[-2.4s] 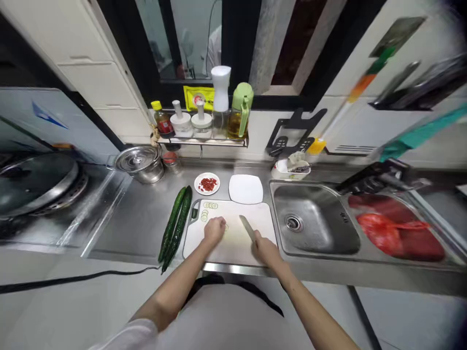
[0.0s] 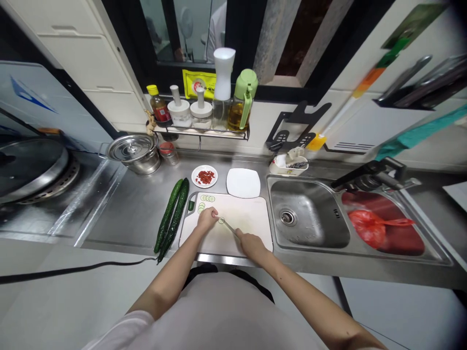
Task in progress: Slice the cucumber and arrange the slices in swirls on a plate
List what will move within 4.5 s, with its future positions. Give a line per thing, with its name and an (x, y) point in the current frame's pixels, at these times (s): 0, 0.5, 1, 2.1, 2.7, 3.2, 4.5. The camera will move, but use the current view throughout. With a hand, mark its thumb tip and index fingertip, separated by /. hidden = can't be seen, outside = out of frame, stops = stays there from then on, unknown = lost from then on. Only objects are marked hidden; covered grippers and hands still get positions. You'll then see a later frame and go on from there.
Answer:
small kitchen knife: (232, 229) (232, 230) (232, 229) (245, 219) stops
thin cucumber slice: (221, 221) (221, 221) (221, 221) (221, 219) (222, 219) (206, 213) (199, 212)
left hand: (217, 218)/(216, 215) (217, 218)/(216, 215) (217, 219)/(217, 215) (221, 218)/(220, 215) (220, 218)/(222, 219) (208, 215)/(208, 215) (197, 213)/(199, 212)
right hand: (245, 240)/(238, 235) (246, 242)/(239, 236) (245, 241)/(237, 234) (254, 231)/(252, 227) stops

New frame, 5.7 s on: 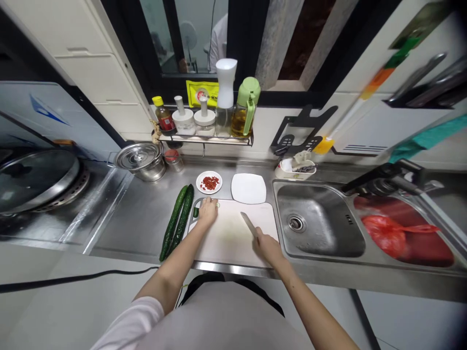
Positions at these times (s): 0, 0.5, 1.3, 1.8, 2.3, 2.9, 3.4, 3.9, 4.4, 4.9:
small kitchen knife: (251, 227) (251, 227) (251, 226) (250, 226) (243, 238) (241, 240) (239, 238) stops
thin cucumber slice: (217, 204) (218, 204) (231, 226) stops
left hand: (216, 206)/(217, 201) (217, 205)/(218, 204) (226, 227)/(229, 225) (222, 224)/(224, 221) stops
right hand: (260, 240)/(257, 234) (260, 240)/(256, 233) (260, 240)/(256, 234) (261, 241)/(257, 233) (254, 251)/(250, 245) (253, 253)/(249, 247) (254, 254)/(247, 247) (252, 251)/(245, 244) stops

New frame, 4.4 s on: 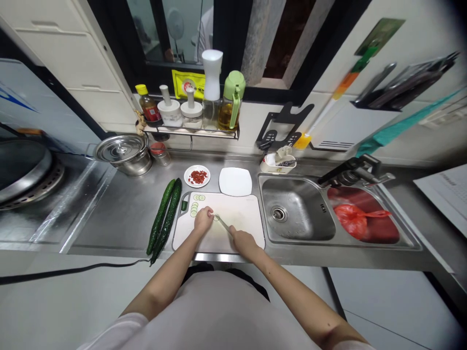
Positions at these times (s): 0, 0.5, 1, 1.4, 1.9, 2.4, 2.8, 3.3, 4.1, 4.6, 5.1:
small kitchen knife: (225, 227) (226, 227) (226, 227) (227, 227) (229, 229) (240, 220) stops
thin cucumber slice: (217, 218) (217, 218) (217, 218) (217, 218) (217, 218) (217, 218) (217, 217) (207, 219) (192, 215) stops
left hand: (211, 216)/(212, 213) (211, 216)/(212, 213) (211, 216)/(212, 213) (211, 216)/(213, 213) (211, 216)/(213, 213) (213, 217)/(214, 214) (214, 218)/(216, 216) (205, 219)/(206, 219) (190, 217)/(192, 215) (190, 218)/(193, 216) (193, 214)/(194, 211)
right hand: (238, 238)/(232, 232) (238, 238)/(232, 232) (239, 238)/(233, 232) (240, 240)/(234, 233) (242, 242)/(235, 235) (250, 232)/(248, 228) stops

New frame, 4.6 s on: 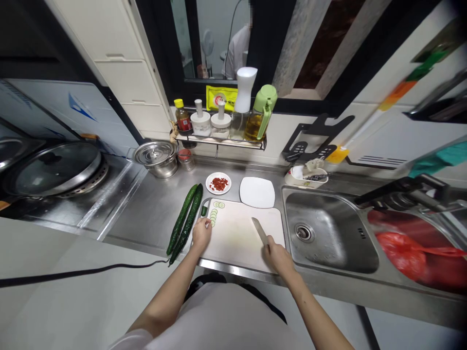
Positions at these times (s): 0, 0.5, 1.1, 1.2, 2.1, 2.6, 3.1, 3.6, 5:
small kitchen knife: (261, 232) (262, 232) (262, 232) (262, 232) (263, 234) (254, 239) (249, 243) stops
thin cucumber slice: (222, 205) (222, 205) (222, 204) (222, 204) (238, 225) (237, 230) stops
left hand: (209, 225)/(211, 223) (212, 221)/(213, 219) (221, 205)/(221, 201) (222, 205)/(222, 202) (233, 223)/(235, 221) stops
right hand: (269, 247)/(267, 242) (269, 247)/(267, 243) (270, 247)/(268, 244) (269, 248)/(268, 244) (271, 249)/(268, 243) (266, 254)/(262, 249) (262, 259)/(258, 253) (261, 259)/(256, 252) (261, 256)/(254, 249)

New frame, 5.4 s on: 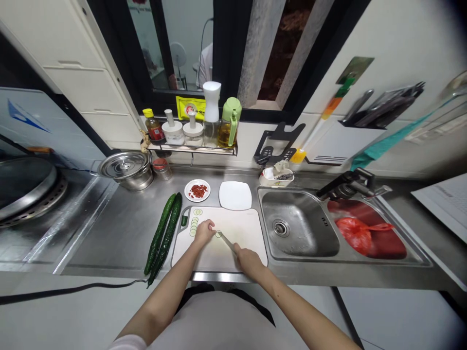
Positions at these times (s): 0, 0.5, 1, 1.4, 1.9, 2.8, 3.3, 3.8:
small kitchen knife: (229, 243) (230, 245) (239, 242) (246, 232) stops
thin cucumber slice: (217, 234) (217, 234) (217, 234) (217, 234) (219, 233) (193, 236) stops
left hand: (213, 231)/(213, 227) (214, 232)/(214, 228) (213, 232)/(214, 228) (215, 233)/(215, 228) (216, 234)/(217, 231) (192, 237)/(192, 236) stops
right hand: (242, 257)/(236, 251) (243, 258)/(237, 251) (250, 255)/(246, 249) (255, 245)/(252, 240) stops

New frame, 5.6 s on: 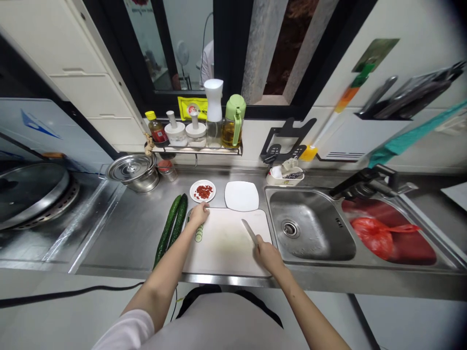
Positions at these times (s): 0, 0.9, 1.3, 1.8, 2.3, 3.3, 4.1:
small kitchen knife: (251, 232) (251, 234) (251, 235) (235, 246) (230, 247) stops
thin cucumber slice: (207, 208) (223, 234) stops
left hand: (207, 212)/(209, 208) (220, 234)/(221, 232) (218, 234)/(220, 232) (217, 233)/(219, 231) stops
right hand: (260, 247)/(257, 242) (260, 248)/(257, 242) (260, 248)/(256, 242) (246, 262)/(242, 255) (240, 265)/(237, 257) stops

